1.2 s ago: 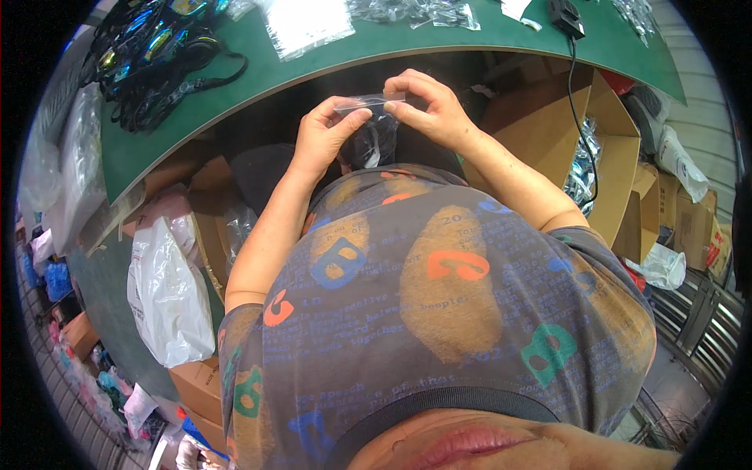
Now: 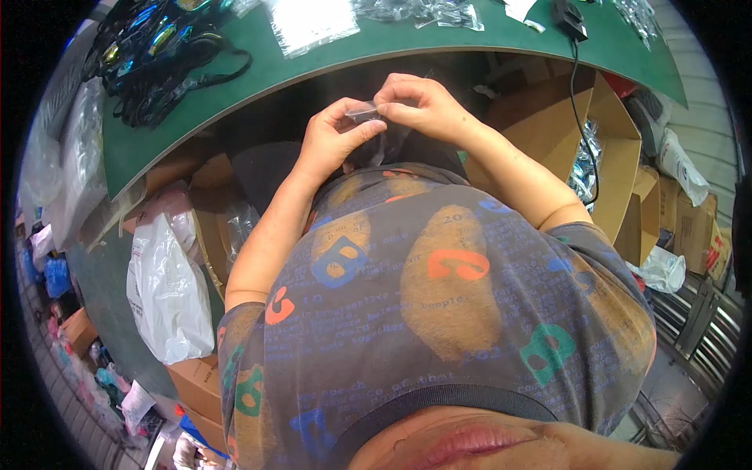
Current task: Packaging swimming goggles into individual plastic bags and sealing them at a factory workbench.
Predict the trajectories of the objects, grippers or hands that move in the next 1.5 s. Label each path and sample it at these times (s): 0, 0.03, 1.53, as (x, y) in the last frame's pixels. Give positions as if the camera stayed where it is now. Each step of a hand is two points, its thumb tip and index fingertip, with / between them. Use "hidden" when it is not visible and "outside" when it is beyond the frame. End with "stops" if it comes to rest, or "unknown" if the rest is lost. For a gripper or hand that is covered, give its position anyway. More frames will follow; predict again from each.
clear plastic bag with goggles: (370, 132) (370, 132) (355, 136)
left hand: (378, 123)/(371, 113) (379, 124)/(372, 113) (367, 131)/(354, 107)
right hand: (383, 112)/(381, 110) (384, 113)/(382, 111) (375, 129)/(375, 123)

